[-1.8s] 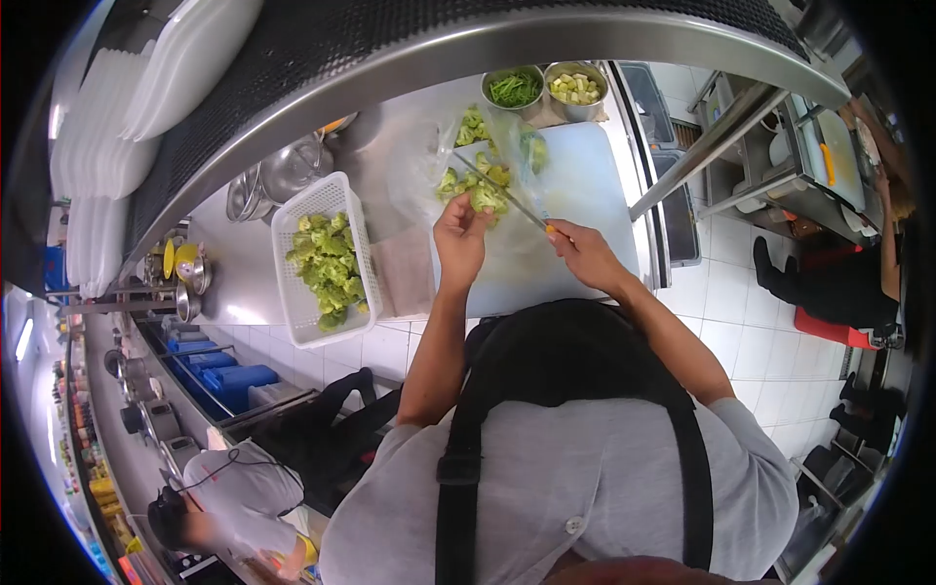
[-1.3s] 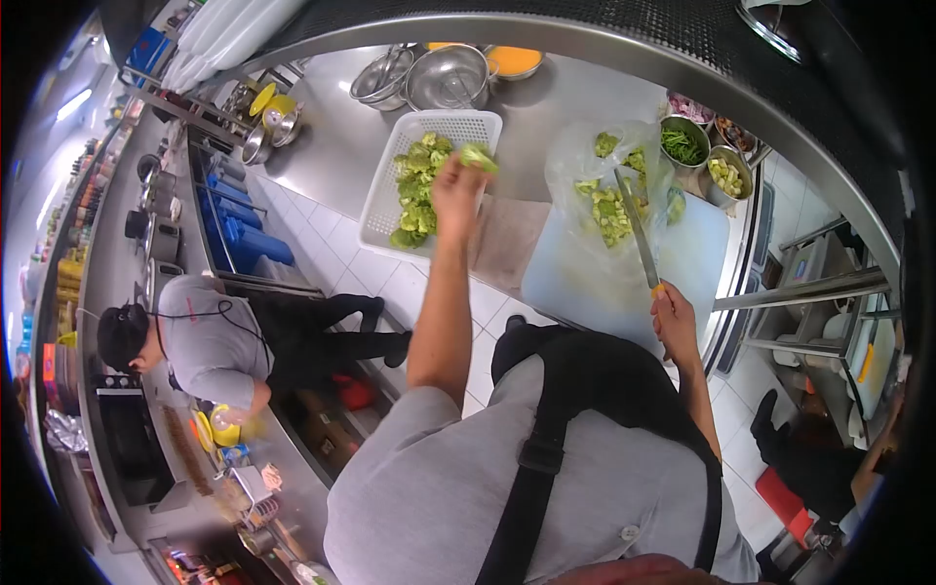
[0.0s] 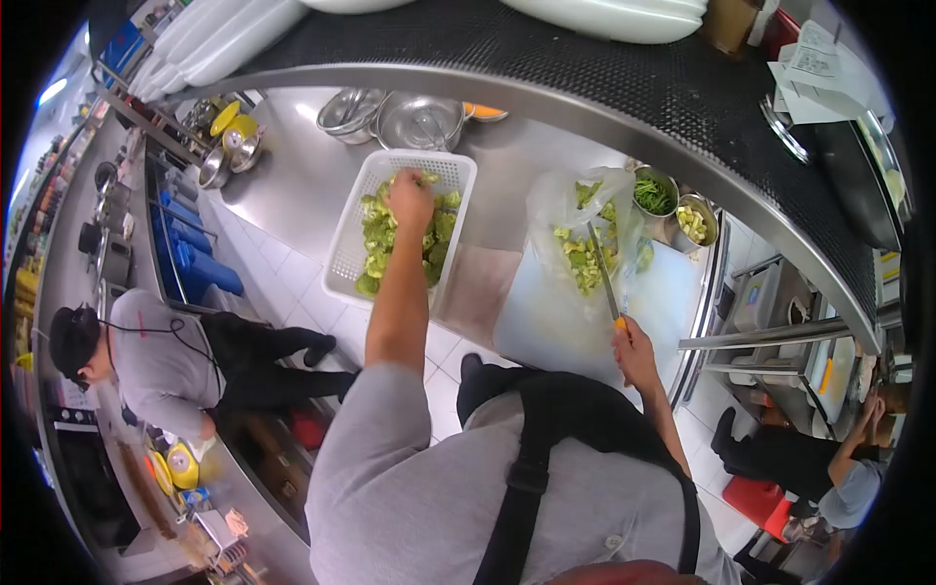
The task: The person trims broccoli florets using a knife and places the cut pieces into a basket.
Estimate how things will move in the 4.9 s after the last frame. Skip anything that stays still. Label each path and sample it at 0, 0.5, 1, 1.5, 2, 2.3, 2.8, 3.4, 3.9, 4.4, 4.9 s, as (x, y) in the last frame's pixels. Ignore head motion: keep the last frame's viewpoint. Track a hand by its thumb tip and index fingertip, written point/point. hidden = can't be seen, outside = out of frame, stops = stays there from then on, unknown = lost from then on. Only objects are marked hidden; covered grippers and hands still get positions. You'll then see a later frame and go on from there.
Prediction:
orange-handled knife: (608, 290) (617, 313) (625, 321) (627, 327) (626, 334) (627, 333) (627, 322) (621, 309) (646, 306) stops
broccoli floret: (426, 178) (577, 258) (593, 277) (588, 267) (580, 262) (583, 260) (591, 279) (456, 209) hidden hidden hidden
broccoli floret: hidden hidden hidden (583, 195) (583, 195) (583, 195) (583, 195) (583, 195) (584, 215) (585, 237) (586, 260)
left hand: (429, 185)/(419, 175) (555, 268)/(554, 259) (585, 281)/(590, 269) (587, 273)/(586, 257) (581, 269)/(577, 254) (582, 268)/(579, 255) (589, 288)/(585, 278) (469, 196)/(464, 189) (587, 198)/(581, 189) (576, 214)/(582, 197) (596, 270)/(595, 254)
right hand: (618, 330)/(618, 316) (624, 345)/(618, 328) (628, 362)/(629, 344) (640, 373)/(637, 357) (644, 379)/(639, 364) (642, 377)/(638, 363) (638, 360)/(635, 344) (630, 343)/(628, 324) (658, 334)/(643, 328) (652, 339)/(642, 328) (655, 346)/(646, 336)

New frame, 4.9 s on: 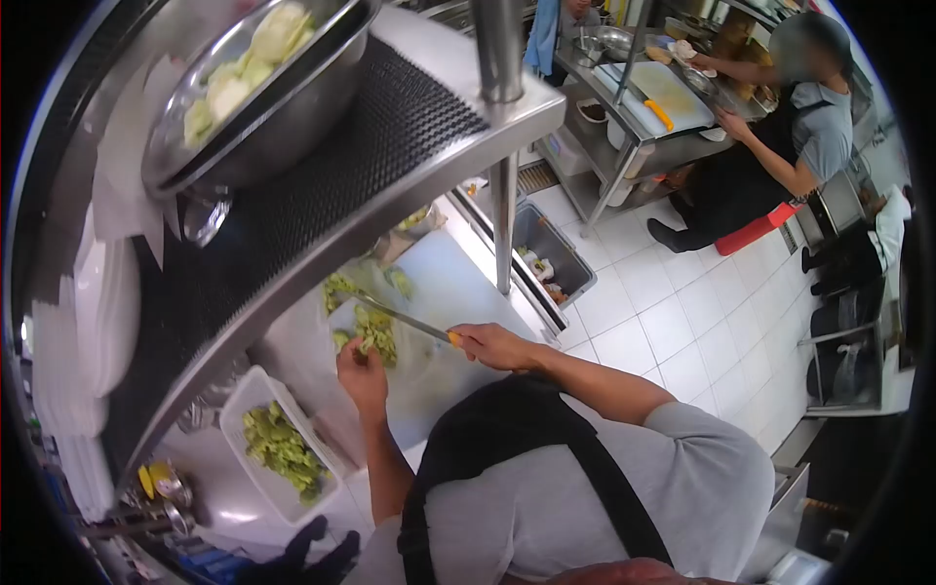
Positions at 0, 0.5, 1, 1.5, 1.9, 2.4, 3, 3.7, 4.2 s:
orange-handled knife: (424, 328) (420, 350) (405, 348) (416, 328) (427, 321) (421, 337) (426, 353) (401, 337) (403, 344)
left hand: (374, 346)/(362, 338) (379, 345)/(368, 347) (380, 346)/(374, 352) (339, 313)/(344, 305) (338, 278)/(328, 275) (374, 347)/(362, 342) (370, 345)/(356, 348) (376, 343)/(363, 344) (376, 352)/(365, 353)
right hand: (462, 341)/(454, 339) (463, 361)/(455, 353) (444, 357)/(437, 351) (456, 346)/(450, 341) (465, 341)/(460, 338) (466, 352)/(457, 344) (463, 363)/(452, 354) (435, 347)/(428, 338) (447, 353)/(436, 348)

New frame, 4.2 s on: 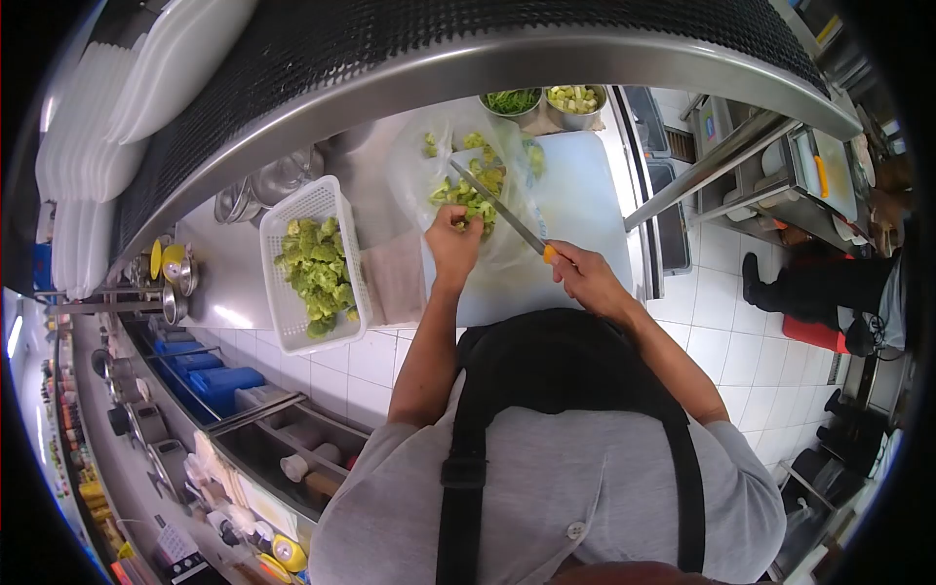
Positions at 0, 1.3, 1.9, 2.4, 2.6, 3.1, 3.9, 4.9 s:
orange-handled knife: (516, 224) (528, 226) (529, 205) (540, 213) (537, 218) (547, 212) (546, 213) (528, 239)
broccoli floret: (475, 214) (303, 249) hidden hidden hidden hidden hidden hidden
broccoli floret: hidden hidden hidden hidden hidden hidden (460, 142) (453, 188)
left hand: (477, 216)/(465, 212) (311, 247)/(303, 245) (435, 137)/(430, 136) (453, 177)/(455, 168) (451, 193)/(455, 182) (470, 141)/(460, 138) (469, 142)/(459, 140) (457, 189)/(449, 192)
right hand: (557, 257)/(545, 245) (565, 256)/(549, 253) (562, 250)/(553, 243) (572, 249)/(562, 240) (572, 254)/(561, 244) (576, 257)/(570, 246) (577, 255)/(569, 244) (568, 274)/(559, 257)

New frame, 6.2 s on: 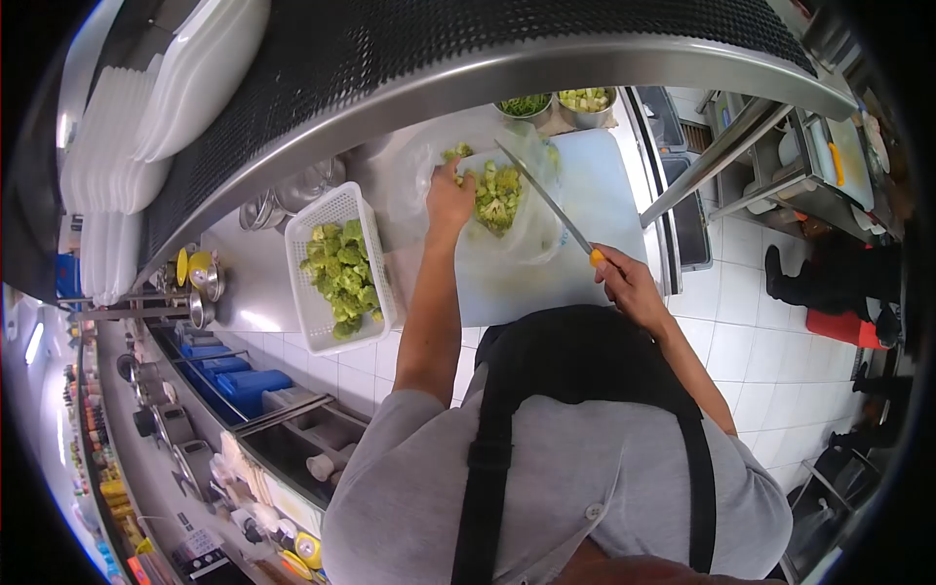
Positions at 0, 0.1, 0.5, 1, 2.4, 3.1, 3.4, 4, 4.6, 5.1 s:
orange-handled knife: (563, 216) (563, 217) (562, 219) (553, 226) (583, 214) (550, 232) (549, 232) (549, 214) (540, 231) (538, 231)
broccoli floret: hidden hidden (491, 176) (477, 183) (495, 164) (467, 193) (464, 191) (473, 198) (461, 204) (461, 206)
left hand: (471, 174)/(458, 162) (490, 180)/(482, 162) (477, 175)/(488, 179) (464, 181)/(470, 172) (485, 173)/(482, 168) (476, 191)/(471, 183) (471, 186)/(468, 183) (465, 198)/(467, 180) (471, 196)/(463, 192) (473, 195)/(466, 189)

